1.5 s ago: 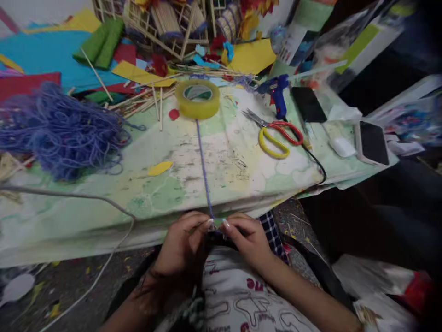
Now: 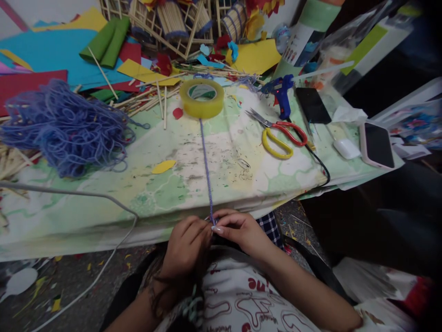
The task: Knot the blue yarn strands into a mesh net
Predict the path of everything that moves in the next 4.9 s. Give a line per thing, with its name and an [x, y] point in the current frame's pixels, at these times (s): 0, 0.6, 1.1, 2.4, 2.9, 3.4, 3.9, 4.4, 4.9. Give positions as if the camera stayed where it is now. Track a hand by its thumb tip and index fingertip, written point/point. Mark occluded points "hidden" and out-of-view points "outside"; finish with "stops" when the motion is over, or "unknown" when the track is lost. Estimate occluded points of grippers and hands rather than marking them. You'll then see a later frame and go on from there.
left hand: [213, 233]/[214, 232] [210, 238]/[217, 232] [216, 236]/[224, 226] unknown
right hand: [214, 231]/[214, 230] [212, 222]/[210, 226] [226, 221]/[216, 223] [223, 229]/[216, 229] [223, 227]/[214, 226] [224, 228]/[211, 226] [220, 224]/[216, 223] stops

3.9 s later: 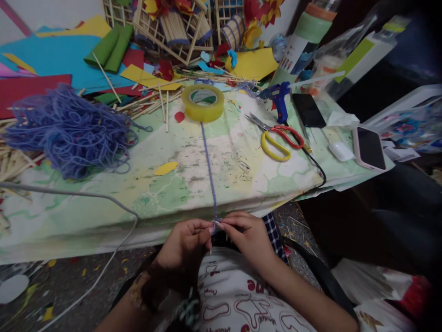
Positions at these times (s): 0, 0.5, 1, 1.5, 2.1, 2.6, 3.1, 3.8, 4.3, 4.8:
left hand: [217, 227]/[216, 230] [217, 228]/[216, 235] [217, 228]/[223, 237] [215, 229]/[220, 238] [218, 232]/[225, 239] [215, 232]/[220, 237] [221, 238]/[218, 242] [210, 232]/[209, 229] [209, 232]/[207, 235] [220, 229]/[224, 239]
right hand: [221, 224]/[217, 224] [220, 225]/[222, 227] [222, 225]/[221, 229] [225, 228]/[228, 235] [223, 232]/[220, 235] [229, 235]/[221, 229] [222, 234]/[224, 233] [225, 232]/[220, 236] [233, 238]/[225, 239] [232, 237]/[223, 237]

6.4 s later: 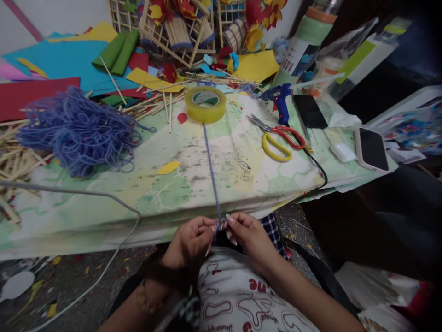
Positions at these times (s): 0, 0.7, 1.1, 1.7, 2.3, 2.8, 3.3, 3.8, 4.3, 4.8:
right hand: [227, 217]/[226, 225] [215, 227]/[214, 229] [216, 223]/[218, 226] [222, 224]/[223, 227] [221, 221]/[223, 222] [215, 215]/[220, 217] [212, 218]/[218, 223] [221, 225]/[222, 232] [226, 232]/[218, 233] [226, 234]/[218, 229]

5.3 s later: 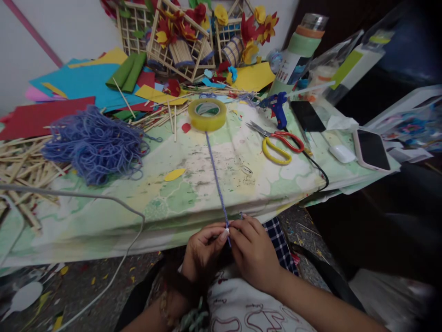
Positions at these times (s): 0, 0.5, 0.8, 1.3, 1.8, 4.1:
braided blue yarn strand: [218, 184] [218, 186] [219, 187] [216, 187] [215, 187] [187, 137]
yellowish clear tape roll: [207, 113] [207, 113] [207, 113] [207, 113] [207, 113] [222, 97]
left hand: [231, 233]/[230, 235] [228, 234]/[231, 235] [229, 234]/[234, 236] [226, 237]/[224, 241] [228, 244]/[226, 245] [163, 153]/[172, 175]
right hand: [232, 237]/[224, 232] [232, 242]/[221, 234] [232, 241]/[220, 237] [242, 221]/[237, 230] [218, 221]/[213, 231] [226, 106]/[226, 103]

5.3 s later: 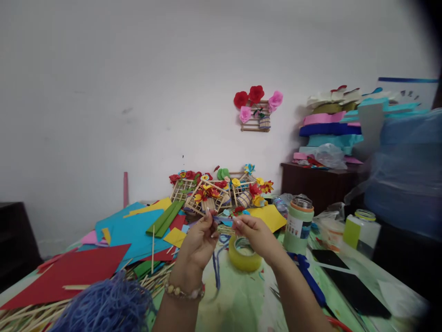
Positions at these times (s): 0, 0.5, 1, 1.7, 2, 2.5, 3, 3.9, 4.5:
braided blue yarn strand: [216, 267] [219, 271] [221, 275] [223, 275] [222, 266] [219, 260] [221, 260] [226, 272] [231, 263]
left hand: [214, 213]/[213, 212] [223, 213]/[218, 215] [237, 216]/[233, 217] [231, 222]/[228, 227] [217, 217]/[217, 220] [211, 205]/[214, 210] [233, 217]/[231, 220] [238, 218]/[236, 225] [236, 219]/[233, 232]
right hand: [235, 216]/[236, 229] [217, 223]/[214, 238] [240, 210]/[238, 215] [230, 216]/[231, 221] [236, 212]/[234, 211] [228, 215]/[223, 217] [234, 217]/[231, 215] [237, 216]/[238, 221] [234, 214]/[236, 217]

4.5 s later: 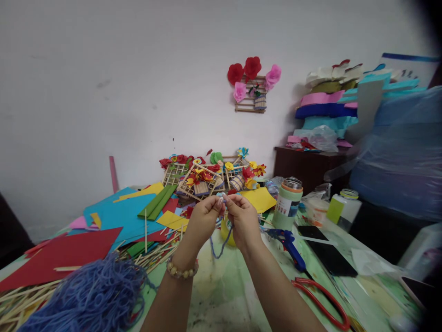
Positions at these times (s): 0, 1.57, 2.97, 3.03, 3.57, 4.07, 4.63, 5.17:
right hand: [224, 196]/[226, 199] [211, 203]/[205, 206] [229, 191]/[231, 195] [229, 191]/[232, 194] [243, 193]/[249, 197] [219, 199]/[213, 212] [231, 195]/[232, 196] [224, 195]/[220, 198]

